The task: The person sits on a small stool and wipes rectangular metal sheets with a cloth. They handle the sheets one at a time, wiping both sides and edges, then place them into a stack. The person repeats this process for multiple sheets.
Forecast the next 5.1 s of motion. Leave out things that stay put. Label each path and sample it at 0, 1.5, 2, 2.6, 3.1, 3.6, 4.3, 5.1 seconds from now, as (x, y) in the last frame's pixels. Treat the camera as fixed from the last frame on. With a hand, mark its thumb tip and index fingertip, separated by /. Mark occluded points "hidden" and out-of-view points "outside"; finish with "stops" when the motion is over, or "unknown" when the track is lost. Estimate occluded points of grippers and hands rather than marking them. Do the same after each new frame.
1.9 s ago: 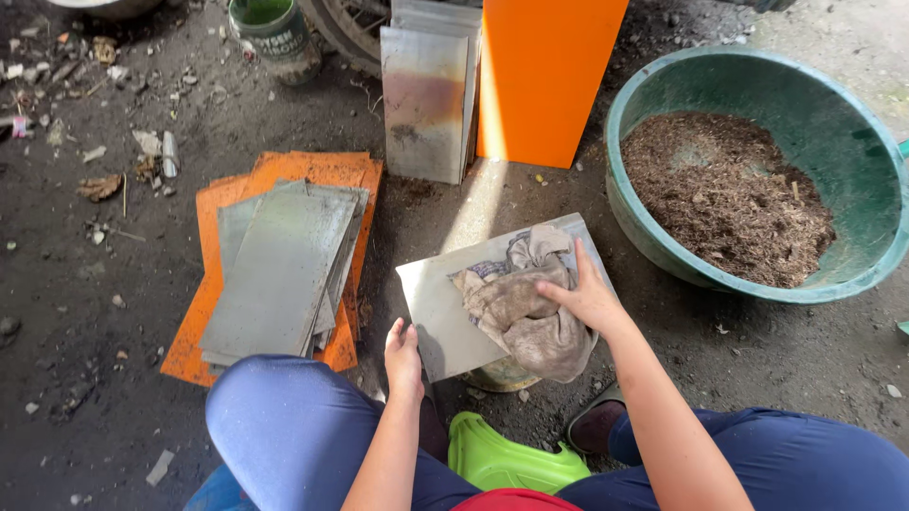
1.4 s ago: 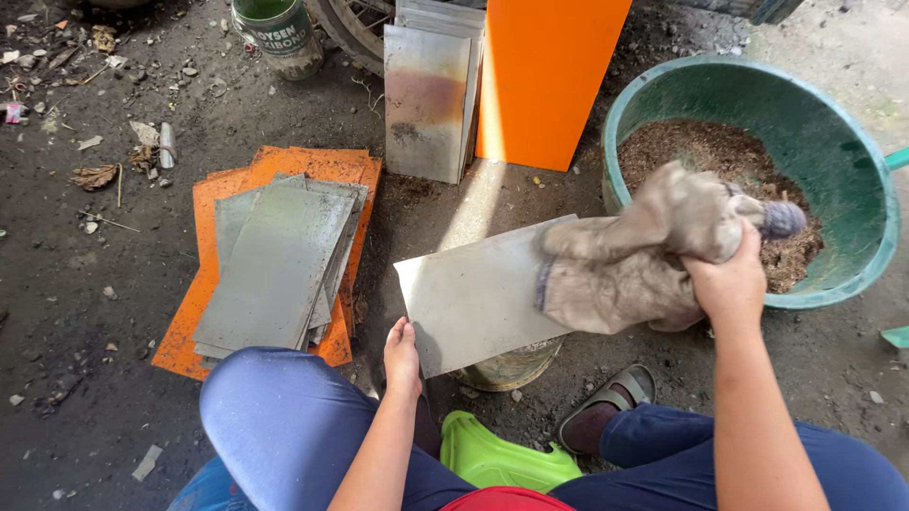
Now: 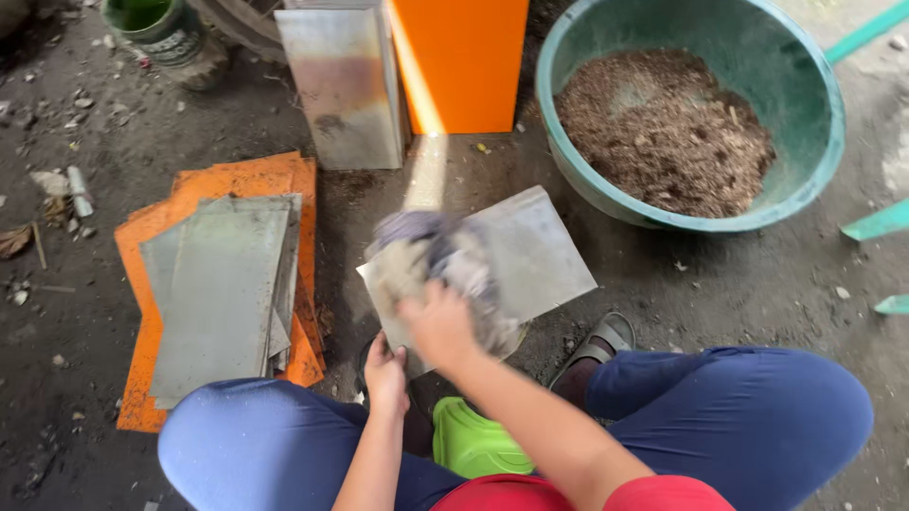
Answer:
beige cloth with blue cuff: (433, 277) (707, 189) (506, 231) (589, 234) (424, 290) (642, 206) (509, 146) (597, 117)
rectangular gray metal sheet: (483, 277) (415, 227) (443, 326) (453, 316) (459, 322) (441, 291) (421, 259) (456, 230)
left hand: (403, 346)/(395, 322) (376, 97)/(369, 90) (344, 315)/(356, 320) (347, 323)/(359, 331) (356, 311)/(360, 305) (330, 290)/(335, 288) (328, 267)/(327, 267) (330, 306)/(332, 287)
right hand: (419, 321)/(414, 311) (698, 184)/(734, 166) (476, 277)/(485, 258) (569, 217)/(572, 200) (379, 340)/(362, 318) (653, 175)/(656, 159) (522, 189)/(523, 169) (609, 149)/(616, 125)

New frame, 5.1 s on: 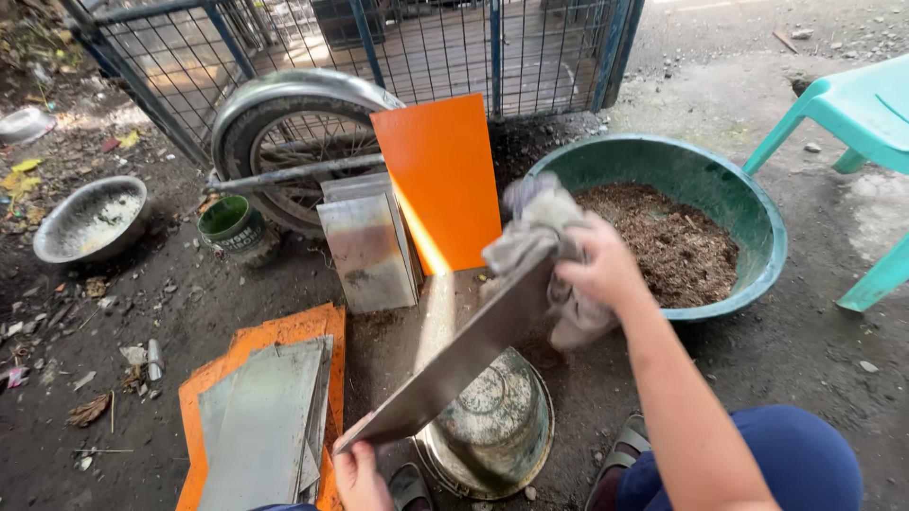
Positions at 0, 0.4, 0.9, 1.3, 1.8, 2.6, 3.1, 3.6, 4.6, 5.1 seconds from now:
beige cloth with blue cuff: (547, 248) (518, 217) (534, 216) (502, 296) (504, 354) (488, 340) (494, 294) (504, 376) (524, 309) (532, 340)
rectangular gray metal sheet: (462, 352) (484, 328) (475, 322) (428, 353) (428, 359) (444, 378) (445, 386) (457, 377) (441, 368) (393, 386)
left hand: (356, 432)/(358, 415) (447, 364)/(420, 338) (418, 333)/(415, 330) (378, 360)/(374, 346) (368, 369)/(351, 354) (448, 352)/(436, 341) (437, 351)/(421, 348) (463, 348)/(446, 345) (378, 366)/(372, 368) (294, 404)/(294, 396)
right hand: (562, 269)/(562, 252) (493, 276)/(501, 247) (560, 241)/(560, 222) (514, 275)/(510, 261) (513, 324)/(499, 307) (500, 353)/(493, 326) (510, 306)/(490, 290) (501, 355)/(493, 336) (536, 319)/(532, 311) (537, 315)/(527, 314)

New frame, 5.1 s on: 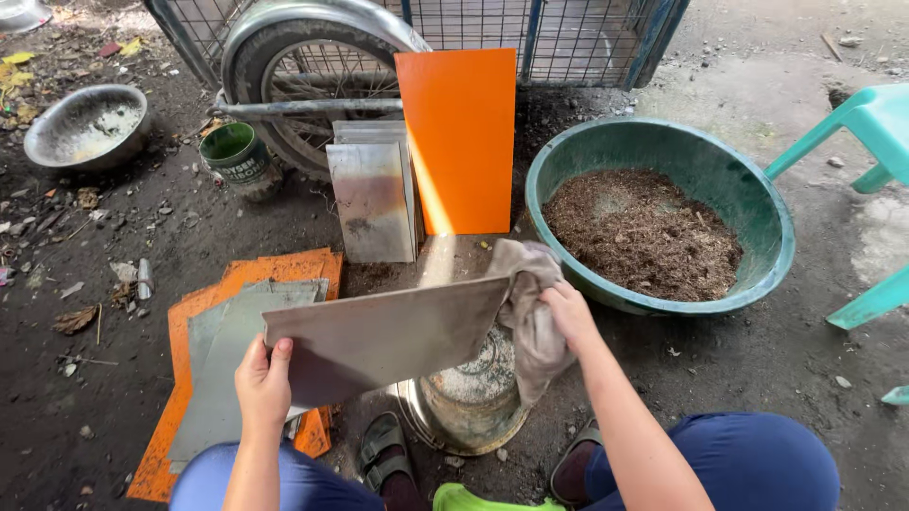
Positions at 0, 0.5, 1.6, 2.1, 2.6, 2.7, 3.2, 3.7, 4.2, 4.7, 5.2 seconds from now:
beige cloth with blue cuff: (531, 312) (497, 345) (481, 388) (487, 410) (487, 383) (486, 376) (484, 344) (484, 344) (486, 347) (484, 347) (491, 330)
rectangular gray metal sheet: (386, 338) (351, 363) (355, 226) (367, 221) (367, 206) stops
rectangular gray metal sheet: (224, 383) (224, 383) (224, 383) (224, 383) (224, 383) (224, 383) (224, 383) (237, 373) (239, 367) (235, 356) (188, 314)
left hand: (287, 341)/(288, 334) (236, 380)/(242, 384) (348, 205)/(351, 203) (382, 181)/(380, 183) (210, 268)/(222, 244) (174, 325)/(165, 309) (226, 458)/(212, 453) (244, 456)/(242, 455) (269, 438)/(275, 431) (250, 415)/(254, 410) (142, 395)/(140, 390)
right hand: (540, 288)/(530, 286) (479, 359)/(489, 352) (472, 444)/(461, 414) (473, 436)/(486, 424) (476, 434)/(464, 403) (475, 420)/(465, 391) (476, 379)/(471, 358) (476, 378)/(469, 355) (476, 382)/(470, 361) (472, 385)/(466, 364) (513, 339)/(511, 318)

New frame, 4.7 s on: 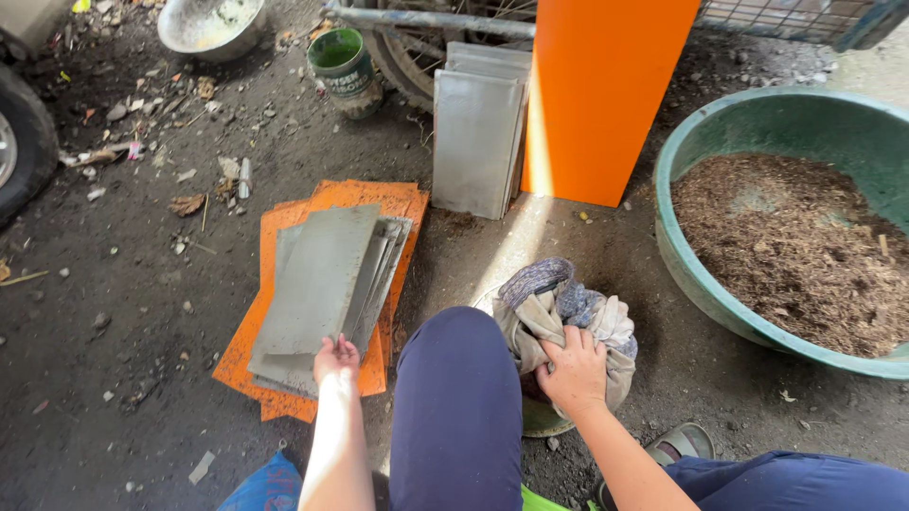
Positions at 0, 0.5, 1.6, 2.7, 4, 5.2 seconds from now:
beige cloth with blue cuff: (565, 329) (579, 314) (815, 254) (594, 208) (616, 358) (477, 325)
rectangular gray metal sheet: (318, 281) (281, 236) (572, 347) stops
left hand: (323, 334)/(327, 329) (234, 299)/(232, 293) (548, 305)/(516, 251) (536, 206)/(528, 181) (602, 367)/(569, 288) (469, 358)/(468, 349)
right hand: (542, 365)/(542, 342) (603, 331)/(606, 307) (868, 204)/(875, 176) (745, 294)/(746, 276) (647, 311)/(636, 288) (470, 359)/(460, 310)

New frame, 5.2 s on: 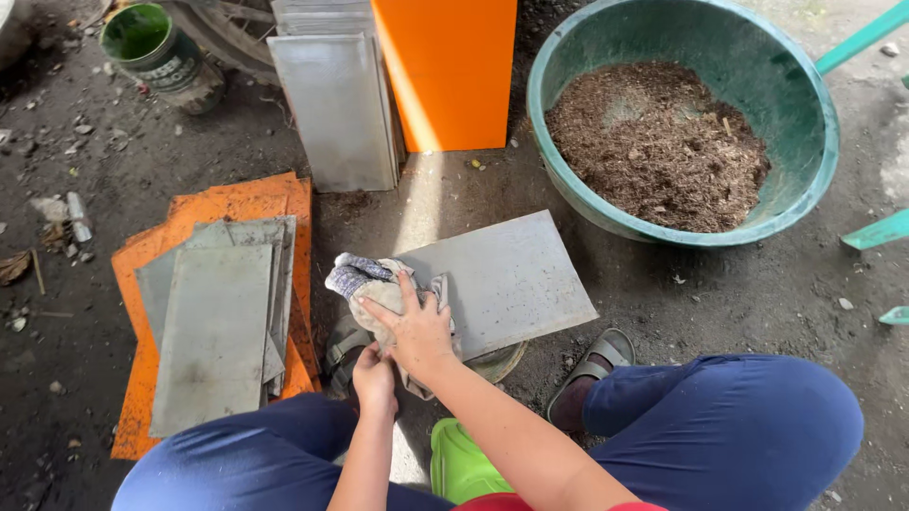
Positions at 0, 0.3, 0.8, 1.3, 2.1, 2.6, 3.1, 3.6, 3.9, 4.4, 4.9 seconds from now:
beige cloth with blue cuff: (386, 305) (571, 240) (399, 303) (503, 210) (525, 220) (571, 256) (654, 250) (656, 238) (643, 238) (514, 241) (534, 227)
rectangular gray metal sheet: (483, 291) (465, 298) (477, 294) (472, 300) (457, 298) (455, 290) (461, 287) (432, 285) (401, 289) (423, 318) (454, 328)
left hand: (391, 338)/(388, 329) (393, 340)/(387, 332) (391, 319)/(389, 311) (396, 322)/(398, 316) (386, 317)/(395, 315) (379, 314)/(386, 313) (469, 293)/(470, 288) (541, 291)/(536, 277) (454, 189)/(443, 186) (331, 297)/(339, 307) (352, 326)/(366, 338)
right hand: (388, 340)/(363, 296) (560, 264)/(562, 217) (379, 318)/(373, 277) (492, 221)/(489, 202) (524, 246)/(523, 234) (569, 287)/(566, 251) (652, 255)/(656, 211) (651, 248)/(670, 198) (640, 249)/(658, 201) (508, 272)/(499, 232) (528, 254)/(520, 229)

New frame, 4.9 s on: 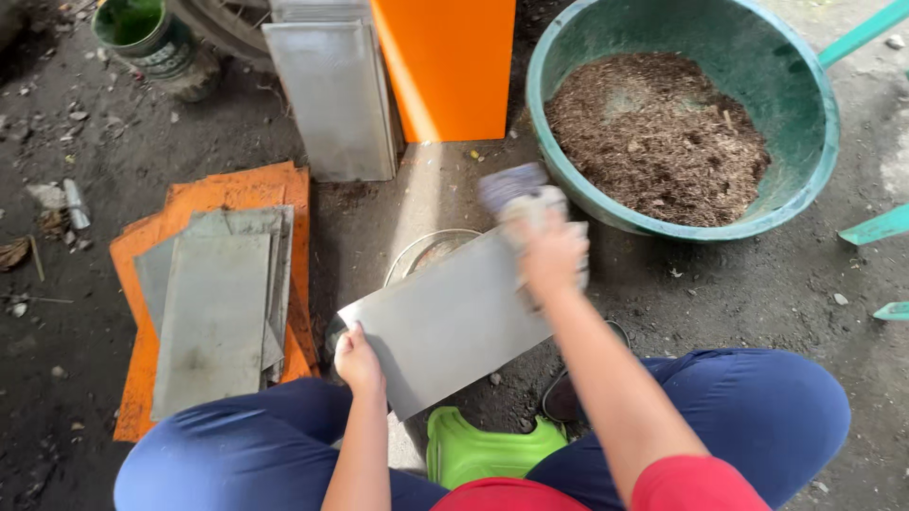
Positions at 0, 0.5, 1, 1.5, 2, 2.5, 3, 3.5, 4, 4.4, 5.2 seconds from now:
beige cloth with blue cuff: (533, 220) (411, 293) (535, 230) (621, 264) (655, 201) (545, 180) (633, 246) (606, 231) (559, 311) (554, 309) (630, 252)
rectangular gray metal sheet: (452, 319) (464, 313) (452, 316) (453, 307) (454, 233) (440, 279) (448, 320) (449, 275) (438, 280) (438, 281) (470, 290)
left hand: (350, 317)/(365, 329) (351, 315)/(363, 325) (354, 314)/(367, 330) (347, 300)/(359, 317) (348, 219)/(347, 223) (351, 281)/(354, 283) (338, 281)/(343, 281) (307, 291)/(316, 292) (302, 299)/(315, 299) (295, 302)/(295, 288) (355, 337)/(348, 314)
right hand: (527, 247)/(519, 221) (412, 307)/(385, 293) (529, 278)/(508, 245) (607, 274)/(604, 246) (649, 210)/(666, 156) (538, 212)/(541, 194) (646, 243)/(645, 216) (626, 240)/(624, 203) (559, 284)/(565, 259) (556, 287)/(561, 257) (630, 231)/(634, 200)

